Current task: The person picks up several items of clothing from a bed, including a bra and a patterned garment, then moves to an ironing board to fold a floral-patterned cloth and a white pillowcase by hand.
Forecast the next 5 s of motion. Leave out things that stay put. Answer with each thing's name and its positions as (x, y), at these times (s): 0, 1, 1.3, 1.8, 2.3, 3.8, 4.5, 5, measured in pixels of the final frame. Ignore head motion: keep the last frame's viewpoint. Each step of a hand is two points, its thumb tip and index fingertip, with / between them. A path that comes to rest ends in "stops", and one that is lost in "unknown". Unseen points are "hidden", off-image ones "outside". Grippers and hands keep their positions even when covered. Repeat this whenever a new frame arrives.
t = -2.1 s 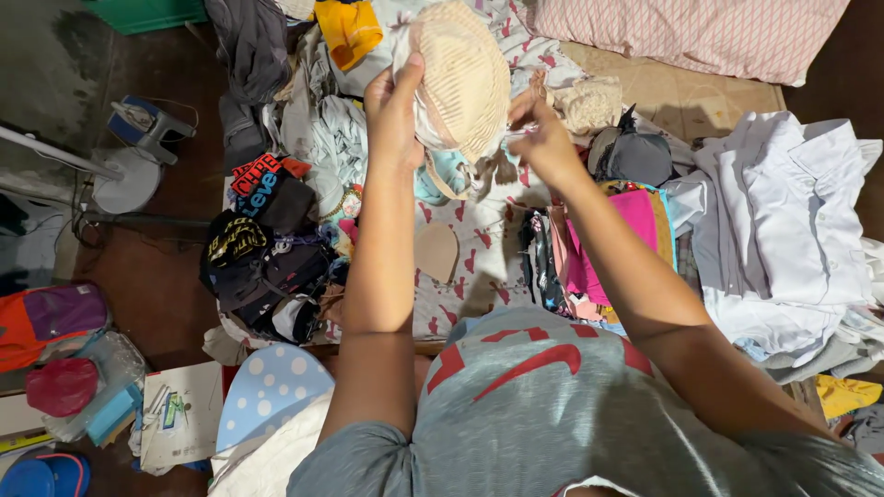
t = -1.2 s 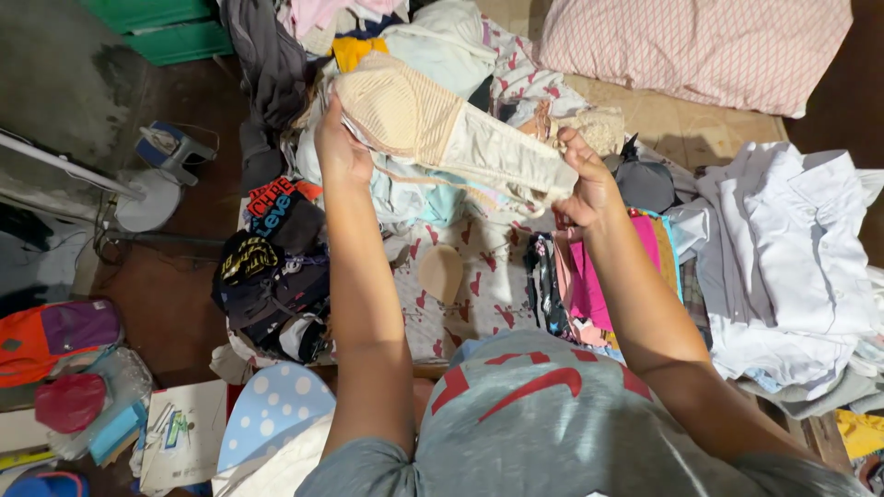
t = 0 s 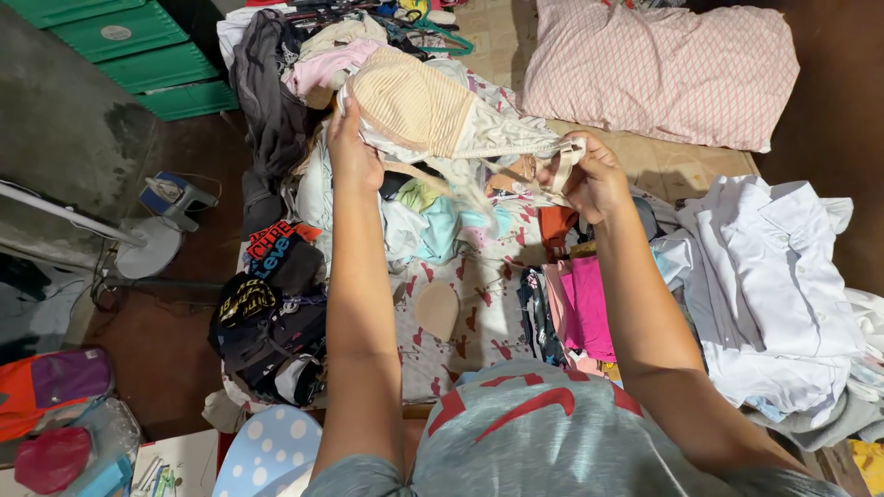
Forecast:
cream ribbed bra: (421, 110) (459, 109) (496, 138) (523, 199) (549, 191) (574, 167) (581, 171) (581, 171)
orange tie-dye sock: hidden hidden hidden (349, 297) (349, 297) (349, 297) (349, 297) (356, 313)
left hand: (346, 99)/(356, 81) (439, 89)/(441, 79) (473, 120)/(477, 96) (508, 175)/(514, 172) (501, 194)/(541, 206) (552, 183)/(528, 167) (400, 298)/(393, 295) (364, 324)/(342, 310)
right hand: (575, 149)/(566, 141) (516, 201)/(519, 173) (515, 183)/(505, 175) (546, 183)/(534, 182) (573, 176)/(561, 176) (592, 169)/(605, 161) (422, 255)/(420, 253) (381, 312)/(369, 308)

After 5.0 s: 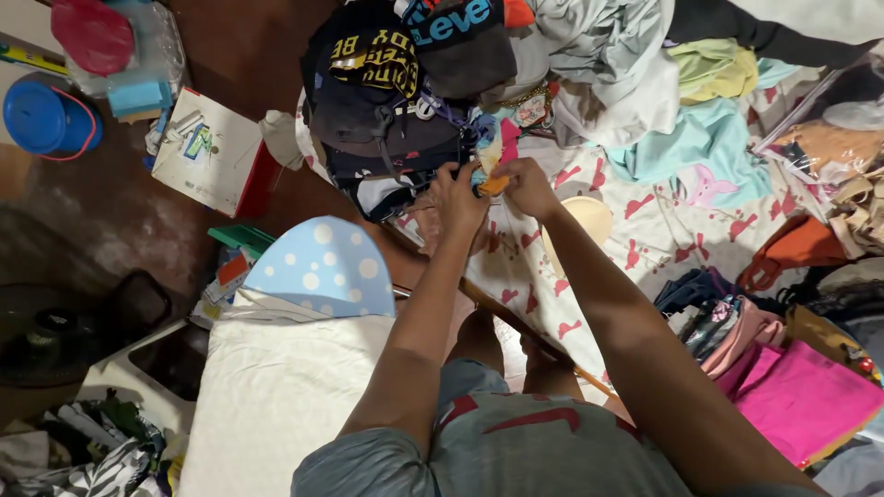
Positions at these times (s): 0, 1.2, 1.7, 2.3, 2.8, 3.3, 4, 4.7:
orange tie-dye sock: (492, 182) (658, 229) (841, 321) (793, 337) (817, 328) (796, 320) (845, 321) (850, 319)
orange tie-dye sock: (483, 171) (616, 232) (808, 320) (726, 352) (685, 369) (685, 369) (685, 369) (607, 258)
left hand: (486, 197)/(474, 161) (614, 250)/(624, 226) (784, 339)/(784, 279) (835, 315)/(852, 308) (818, 329)/(840, 304) (785, 314)/(812, 288) (821, 298)/(825, 284) (626, 305)/(632, 297)
right hand: (508, 187)/(498, 172) (701, 203)/(682, 188) (859, 319)/(871, 287) (824, 323)/(850, 296) (849, 323)/(881, 315) (876, 335)/outside (876, 352)/outside (879, 346)/outside

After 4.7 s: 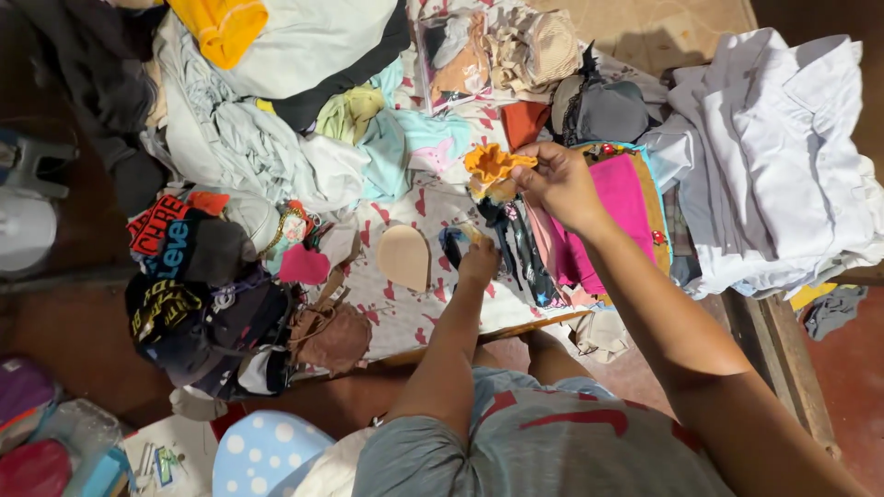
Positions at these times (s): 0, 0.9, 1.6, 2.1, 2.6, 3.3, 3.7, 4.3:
orange tie-dye sock: (495, 171) (479, 188) (491, 183) (491, 155) (482, 150) (473, 182) (484, 165) (467, 171)
orange tie-dye sock: (461, 243) (453, 198) (457, 187) (481, 208) (451, 215) (455, 202) (473, 181) (461, 177)
left hand: (493, 259)/(492, 250) (467, 170)/(445, 150) (446, 150)/(437, 139) (436, 175)/(441, 157) (467, 203)/(457, 158) (459, 156)/(433, 142) (488, 165)/(452, 151) (432, 159)/(439, 162)
right hand: (517, 170)/(516, 160) (484, 172)/(485, 162) (475, 148)/(471, 137) (496, 152)/(493, 143) (500, 139)/(493, 132) (510, 113)/(515, 120) (494, 156)/(485, 160) (501, 158)/(480, 160)

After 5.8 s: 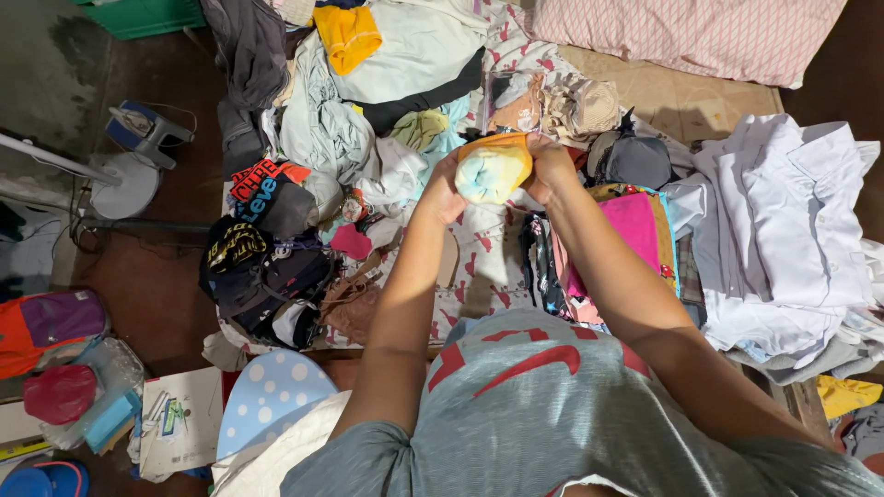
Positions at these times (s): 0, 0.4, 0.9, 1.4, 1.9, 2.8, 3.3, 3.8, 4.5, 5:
orange tie-dye sock: (493, 168) (504, 176) (512, 186) (528, 197) (550, 186) (534, 157) (542, 164) stops
orange tie-dye sock: (490, 173) (502, 180) (513, 190) (527, 202) (549, 189) (533, 159) (541, 166) stops
left hand: (471, 155)/(482, 145) (470, 150)/(483, 146) (496, 164)/(499, 146) (535, 163)/(527, 171) (552, 157)/(540, 156) (531, 179)/(523, 167) (575, 106)/(569, 109) (580, 99)/(576, 98) (573, 118)/(567, 107) (576, 110)/(576, 111)
right hand: (528, 133)/(513, 136) (527, 137)/(513, 142) (528, 152)/(519, 154) (529, 207)/(536, 171) (537, 202)/(556, 172) (529, 184)/(548, 169) (597, 106)/(617, 103) (598, 114)/(615, 115) (571, 134)/(591, 95) (572, 137)/(607, 98)

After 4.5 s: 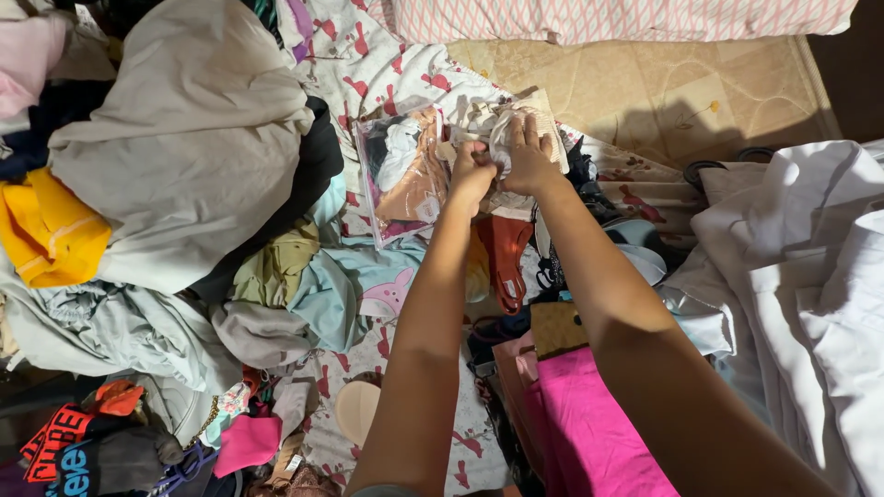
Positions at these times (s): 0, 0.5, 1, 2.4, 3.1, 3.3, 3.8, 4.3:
small hot pink garment: (249, 442) (249, 442) (249, 442) (238, 441) (221, 491) (276, 455) (410, 383) (513, 248)
left hand: (497, 164)/(485, 142) (499, 147)/(499, 146) (499, 157)/(476, 144) (232, 446)/(235, 447) outside/(200, 489) (265, 468)/(249, 463) (398, 389)/(355, 344) (513, 267)/(491, 229)
right hand: (500, 190)/(514, 120) (504, 188)/(540, 115) (505, 190)/(539, 111) (312, 443)/(306, 426) (255, 472)/(250, 462) (294, 444)/(296, 432) (434, 367)/(456, 354) (530, 265)/(527, 224)

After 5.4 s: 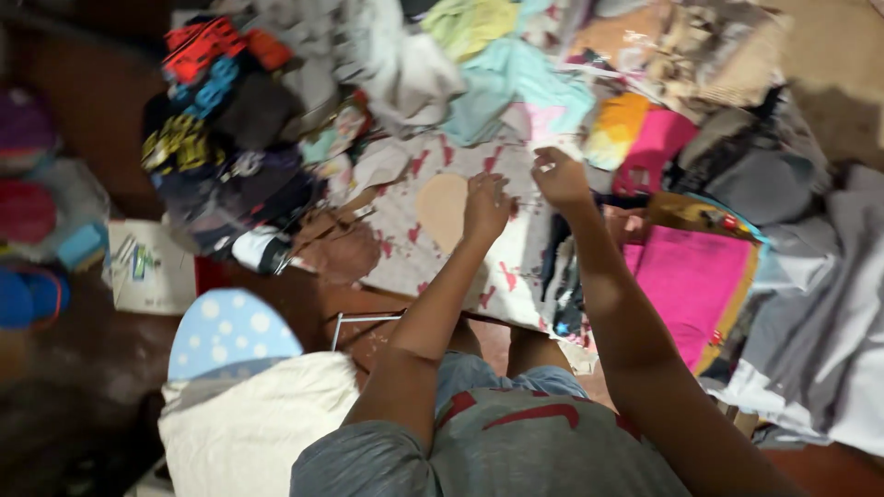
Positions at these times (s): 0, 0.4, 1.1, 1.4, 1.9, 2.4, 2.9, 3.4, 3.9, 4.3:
beige bra pad: (445, 210) (451, 206) (519, 184) (529, 195) (539, 193) (539, 193) (539, 193) hidden hidden hidden
white floral-patterned cloth: (370, 168) (370, 168) (370, 168) (370, 168) (370, 168) (367, 168) (386, 188) (423, 188) (496, 251) (529, 263)
left hand: (508, 194)/(506, 176) (430, 213)/(415, 193) (498, 197)/(494, 184) (509, 203)/(506, 193) (414, 196)/(402, 181) (359, 183)/(354, 177) (368, 197)/(347, 175) (368, 169)/(369, 153) (464, 196)/(423, 145) (531, 227)/(528, 205)
right hand: (535, 170)/(538, 154) (476, 207)/(485, 187) (540, 202)/(546, 195) (543, 207)/(549, 203) (481, 177)/(485, 163) (399, 185)/(404, 165) (406, 179)/(402, 164) (474, 236)/(469, 188) (506, 263)/(504, 210) (560, 226)/(543, 188)

